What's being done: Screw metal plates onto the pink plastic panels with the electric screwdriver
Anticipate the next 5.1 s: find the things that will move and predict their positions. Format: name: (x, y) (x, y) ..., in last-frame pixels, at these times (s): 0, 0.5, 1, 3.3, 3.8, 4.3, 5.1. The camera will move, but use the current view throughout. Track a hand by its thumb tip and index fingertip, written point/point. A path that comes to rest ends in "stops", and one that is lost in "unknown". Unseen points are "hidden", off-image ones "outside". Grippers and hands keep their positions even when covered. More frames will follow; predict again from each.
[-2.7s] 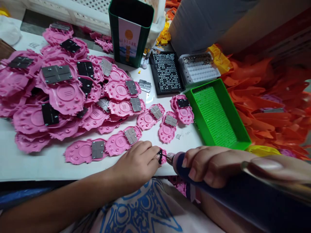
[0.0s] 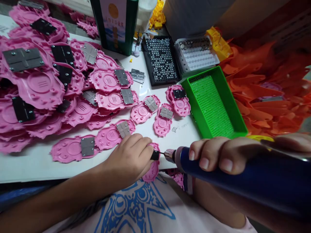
blue electric screwdriver: hidden hidden hidden (255, 184) (246, 206) (305, 79) outside
pink plastic panel with black plate: (152, 164) (152, 164) (152, 165) (152, 160) (152, 159) (151, 163) (155, 154)
left hand: (151, 156)/(151, 152) (153, 157)/(151, 152) (153, 157)/(153, 152) (151, 153)/(151, 146) (151, 152)/(149, 149) (153, 159)/(158, 152) (147, 162)/(158, 147)

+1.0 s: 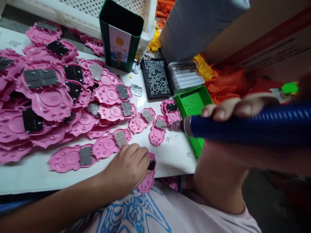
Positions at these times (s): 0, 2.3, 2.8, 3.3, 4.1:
blue electric screwdriver: hidden (231, 188) (224, 207) (253, 112) (250, 44)
pink plastic panel with black plate: (148, 173) (148, 168) (148, 168) (148, 171) (151, 163)
left hand: (149, 166)/(149, 161) (147, 162)/(147, 155) (148, 161)/(146, 158) (149, 168)/(154, 161) (144, 171)/(154, 157)

